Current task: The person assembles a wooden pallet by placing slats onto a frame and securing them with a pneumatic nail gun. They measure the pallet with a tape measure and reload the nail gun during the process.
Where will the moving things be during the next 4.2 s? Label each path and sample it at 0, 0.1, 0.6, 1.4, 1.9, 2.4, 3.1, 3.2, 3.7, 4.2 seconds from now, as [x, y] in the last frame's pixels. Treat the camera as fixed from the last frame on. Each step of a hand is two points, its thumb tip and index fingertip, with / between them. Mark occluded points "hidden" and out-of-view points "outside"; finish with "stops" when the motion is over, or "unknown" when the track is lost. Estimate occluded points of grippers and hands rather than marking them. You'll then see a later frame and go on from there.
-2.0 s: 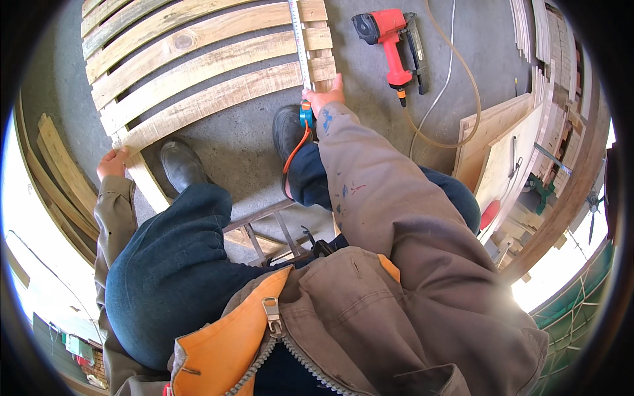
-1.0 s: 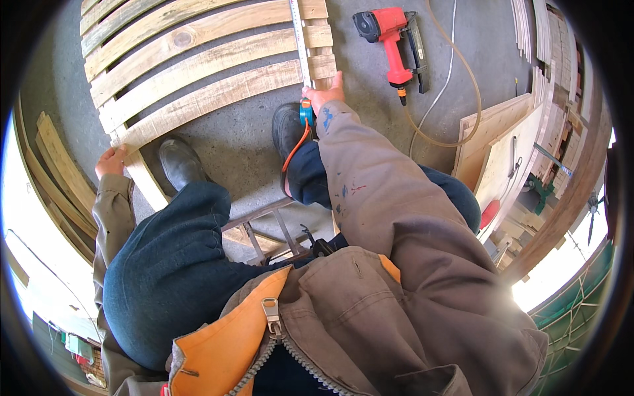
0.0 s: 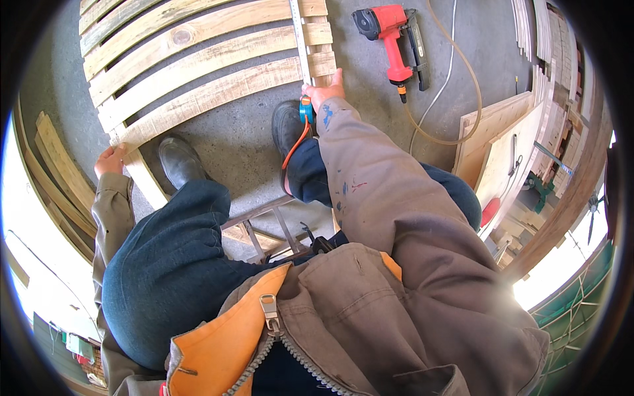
teal tape measure with orange strap: [306, 110] [305, 110] [304, 110] [305, 110] [309, 109] [289, 87] [245, 28] [241, 27] [230, 15] [235, 13]
wooden slat: [226, 89] [226, 89] [225, 89] [226, 89] [216, 94] [219, 96] [223, 103] [222, 102] [217, 95] [224, 88]
right hand: [304, 89]/[335, 75] [304, 89]/[335, 75] [303, 90]/[337, 75] [303, 89]/[337, 74] [308, 84]/[340, 68] [275, 50]/[275, 57] outside [215, 1]/outside outside [334, 64]/[347, 55]

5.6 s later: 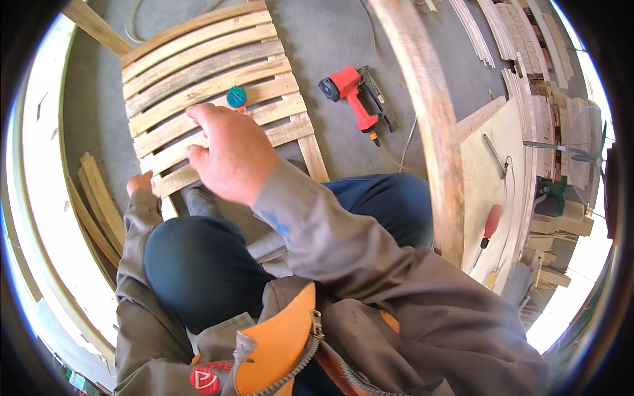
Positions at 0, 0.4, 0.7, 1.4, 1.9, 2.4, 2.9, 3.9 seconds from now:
red pneumatic nail gun: [354, 94] [354, 94] [354, 94] [346, 92] [342, 88] [340, 87] [351, 102] [326, 125]
wooden slat: [269, 139] [236, 151] [236, 151] [230, 153] [228, 157] stops
left hand: [149, 174]/[141, 180] [179, 108]/[170, 104] [235, 127]/[228, 122] [248, 174]/[239, 154] [244, 180]/[237, 155] stops
right hand: [196, 146]/[197, 114] [600, 210]/[605, 153] [446, 91]/[449, 74] [356, 118]/[365, 97] [342, 114]/[355, 92] [346, 108]/[355, 92] [355, 119]/[354, 114] [334, 146]/[331, 138]

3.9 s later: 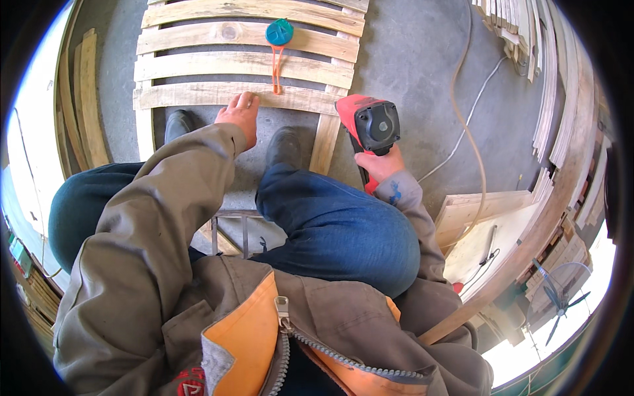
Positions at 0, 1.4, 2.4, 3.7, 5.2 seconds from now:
red pneumatic nail gun: [367, 127] [366, 127] [340, 139] outside [168, 82]
wooden slat: [238, 93] [240, 91] [276, 94] stops
left hand: [245, 127]/[255, 99] [242, 126]/[251, 101] [347, 154]/[363, 46] unknown
right hand: [359, 156]/[361, 144] [365, 156]/[364, 148] [361, 150]/[350, 119] unknown

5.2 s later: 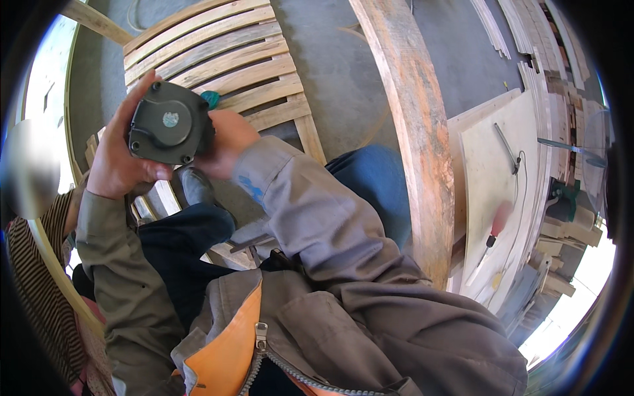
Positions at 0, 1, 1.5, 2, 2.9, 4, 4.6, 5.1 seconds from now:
red pneumatic nail gun: [170, 124] [200, 112] [204, 111] [200, 116] [257, 55] [189, 93] [142, 119] [128, 124]
left hand: [166, 171]/[150, 79] [228, 120]/[229, 99] [231, 119]/[232, 102] [230, 120]/[231, 99] [207, 91]/[218, 91] [188, 123]/[196, 114] [179, 116]/[215, 107] [176, 113]/[208, 103]
right hand: [197, 148]/[191, 139] [208, 134]/[219, 93] [212, 130]/[223, 93] [211, 133]/[220, 98] [248, 83]/[249, 72] [178, 136]/[185, 114] [145, 164]/[155, 119] [137, 175]/[148, 115]

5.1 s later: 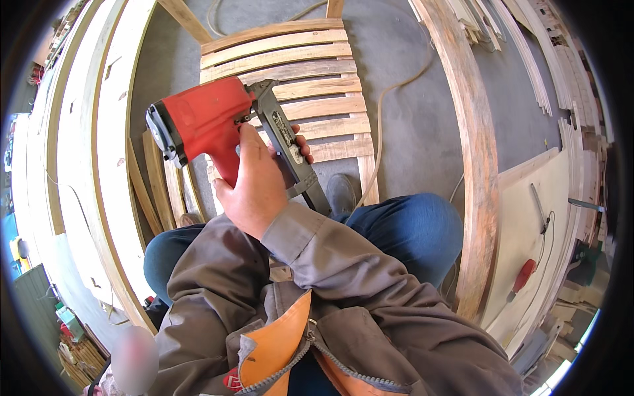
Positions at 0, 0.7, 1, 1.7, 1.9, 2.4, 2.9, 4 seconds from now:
red pneumatic nail gun: [220, 126] [345, 92] [354, 102] [347, 100] [349, 100] [333, 96] [340, 109] [347, 122]
left hand: [266, 129]/[296, 128] [261, 129]/[266, 118] [251, 155]/[257, 133] [263, 147]/[258, 134] [255, 135]/[254, 121] [237, 100]/[228, 92] [218, 120]/[228, 121] [254, 279]/[211, 247]
right hand: [221, 176]/[248, 125] [334, 120]/[337, 115] [344, 135]/[345, 126] [331, 127]/[335, 121] [333, 127]/[335, 123] [325, 134]/[324, 125] [328, 131]/[327, 126] [340, 126]/[332, 123]

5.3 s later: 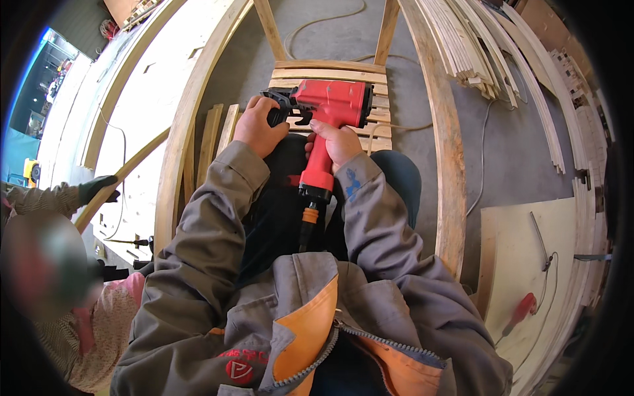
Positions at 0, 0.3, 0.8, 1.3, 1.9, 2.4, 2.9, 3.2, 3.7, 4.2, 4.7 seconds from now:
left hand: [285, 126]/[276, 108] [282, 128]/[270, 114] [272, 149]/[265, 134] [269, 165]/[264, 137] [271, 151]/[267, 119] [275, 144]/[269, 109] [277, 136]/[265, 101] [269, 142]/[258, 114] [252, 129]/[243, 109] [274, 125]/[268, 100] [275, 129]/[271, 108]

